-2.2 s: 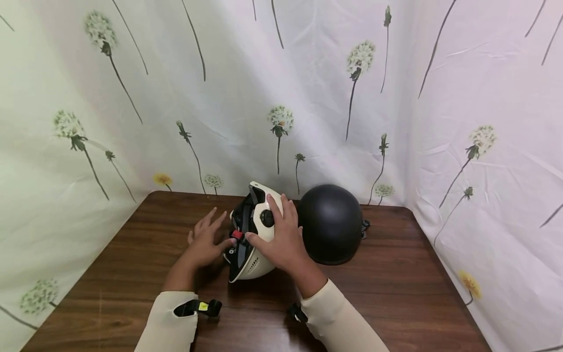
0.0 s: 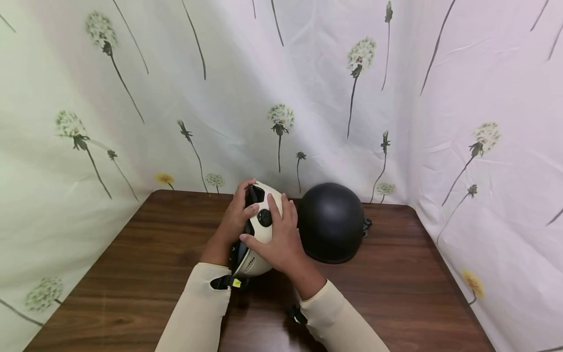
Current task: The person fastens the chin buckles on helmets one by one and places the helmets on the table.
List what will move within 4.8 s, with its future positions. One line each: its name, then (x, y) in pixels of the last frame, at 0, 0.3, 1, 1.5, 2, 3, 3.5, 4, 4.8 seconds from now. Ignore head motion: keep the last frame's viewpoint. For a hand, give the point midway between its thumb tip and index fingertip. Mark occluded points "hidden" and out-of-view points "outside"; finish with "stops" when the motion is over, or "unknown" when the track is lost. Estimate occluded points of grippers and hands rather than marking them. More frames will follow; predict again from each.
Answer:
cream helmet: (260, 231) (261, 231) (261, 231) (258, 232) (258, 233) (253, 235) (250, 234) stops
left hand: (246, 193) (244, 193) (241, 195) (233, 196) (229, 197) (218, 200) (212, 199) (209, 199) (206, 200)
right hand: (245, 214) (250, 215) (259, 215) (252, 218) (249, 219) (243, 220) (249, 220) stops

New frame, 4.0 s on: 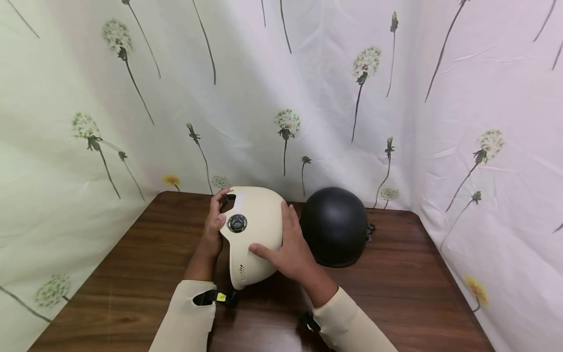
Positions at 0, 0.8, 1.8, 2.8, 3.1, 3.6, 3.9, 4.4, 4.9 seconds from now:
left hand: (216, 200) (213, 201) (208, 204) (204, 203) (208, 207) (220, 210) stops
right hand: (257, 221) (259, 222) (259, 222) (256, 224) (254, 225) (254, 227) (255, 230) stops

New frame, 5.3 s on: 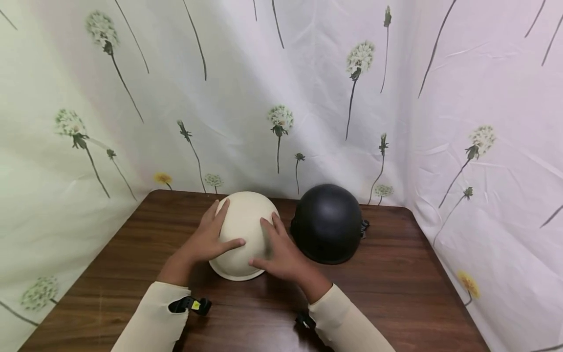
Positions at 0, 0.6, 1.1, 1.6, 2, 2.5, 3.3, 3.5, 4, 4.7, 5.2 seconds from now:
left hand: (224, 218) (229, 216) (228, 215) (229, 214) (230, 212) (229, 214) (255, 217) (268, 221) (282, 228) (304, 236) (303, 239)
right hand: (245, 237) (254, 233) (261, 226) (279, 226) (287, 233) (303, 239) (325, 236) (330, 232) (337, 227) (341, 228) (342, 230)

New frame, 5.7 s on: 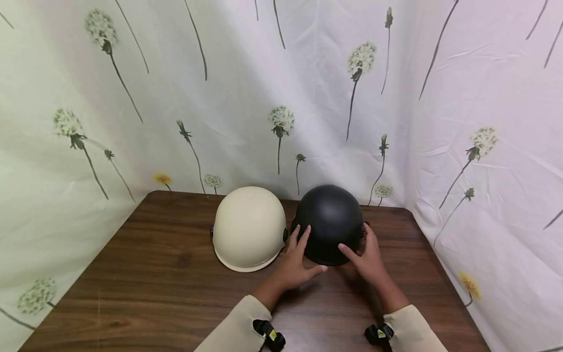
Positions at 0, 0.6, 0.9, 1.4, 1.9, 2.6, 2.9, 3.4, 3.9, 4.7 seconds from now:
black helmet: (328, 225) (332, 226) (340, 231) (344, 231) (349, 227) (348, 227) (346, 227) (343, 228) (343, 229) (334, 233)
left hand: (306, 244) (310, 250) (315, 252) (316, 252) (310, 245) (313, 249) (310, 243) (313, 245) (315, 247) (304, 243)
right hand: (341, 232) (346, 230) (360, 228) (361, 228) (358, 229) (350, 231) (347, 232) (343, 235) (336, 237) (315, 254)

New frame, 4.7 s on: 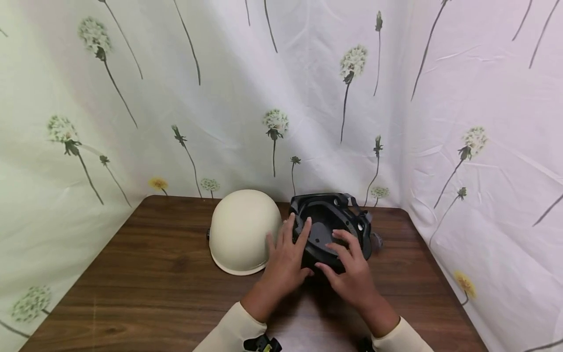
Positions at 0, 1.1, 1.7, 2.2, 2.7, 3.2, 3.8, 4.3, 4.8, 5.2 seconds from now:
black helmet: (329, 234) (328, 243) stops
left hand: (300, 244) (296, 257) (301, 265) (304, 233) (299, 225) (300, 231) (297, 237) (294, 235) stops
right hand: (311, 256) (320, 250) (349, 230) (354, 228) (359, 223) (357, 221) (361, 219) (373, 224) (377, 227) (374, 219)

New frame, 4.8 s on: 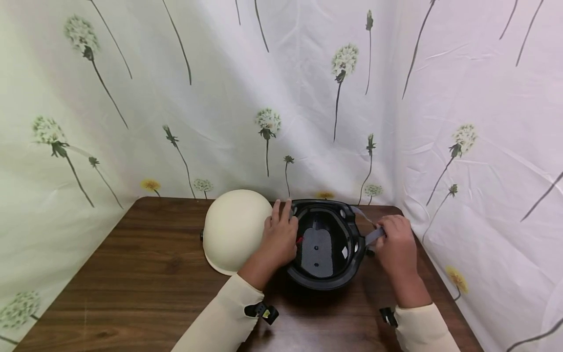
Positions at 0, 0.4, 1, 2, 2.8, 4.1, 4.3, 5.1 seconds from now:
left hand: (284, 233) (286, 231) (289, 234) (286, 222) (280, 223) stops
right hand: (370, 225) (367, 218) (363, 220) (392, 225) (383, 243) (415, 251) (411, 242) (393, 254)

